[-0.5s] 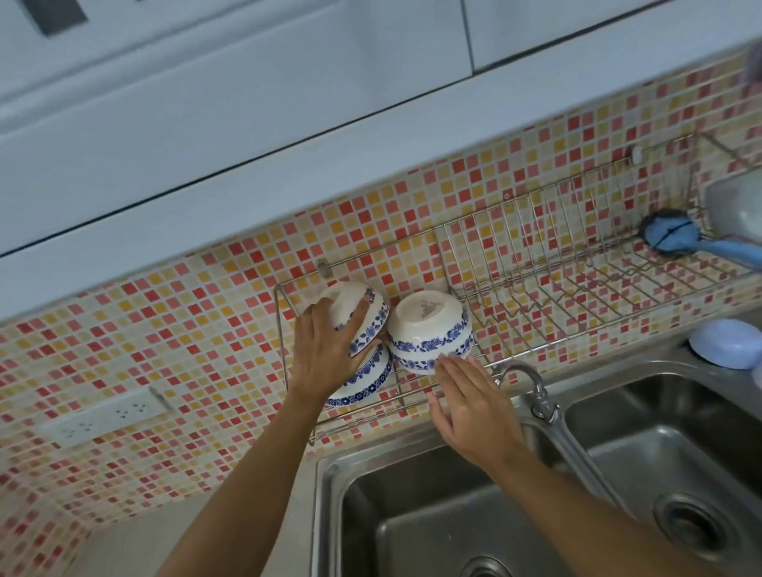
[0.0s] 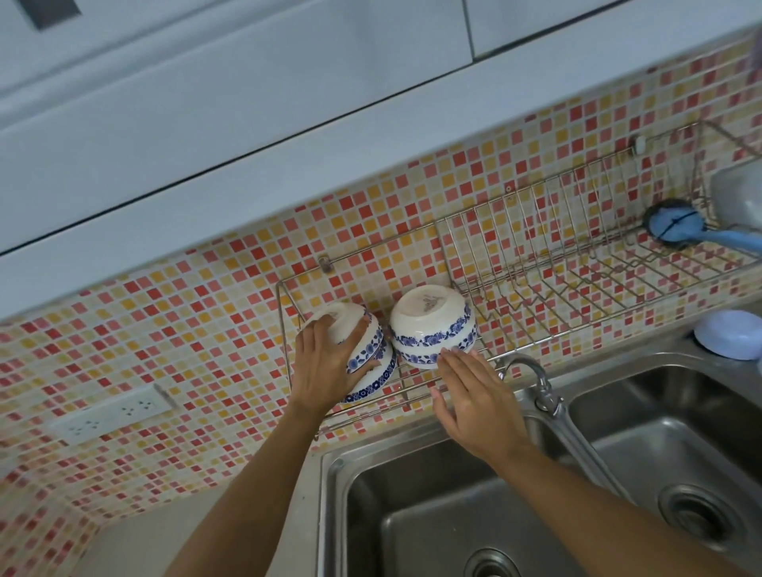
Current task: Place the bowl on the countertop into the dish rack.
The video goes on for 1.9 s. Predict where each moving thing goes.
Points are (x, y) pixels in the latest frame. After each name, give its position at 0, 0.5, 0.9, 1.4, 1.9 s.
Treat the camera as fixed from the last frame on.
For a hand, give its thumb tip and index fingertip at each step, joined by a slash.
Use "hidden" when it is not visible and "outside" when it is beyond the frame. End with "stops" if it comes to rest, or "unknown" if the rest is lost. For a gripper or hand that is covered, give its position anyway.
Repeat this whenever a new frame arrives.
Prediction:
left hand: (374, 359)/(358, 319) (377, 362)/(364, 326) (379, 389)/(368, 338) (358, 374)/(329, 346) (363, 375)/(320, 341)
right hand: (435, 389)/(442, 361) (435, 388)/(442, 362) (434, 389)/(441, 363) (425, 347)/(441, 302) (435, 357)/(445, 320)

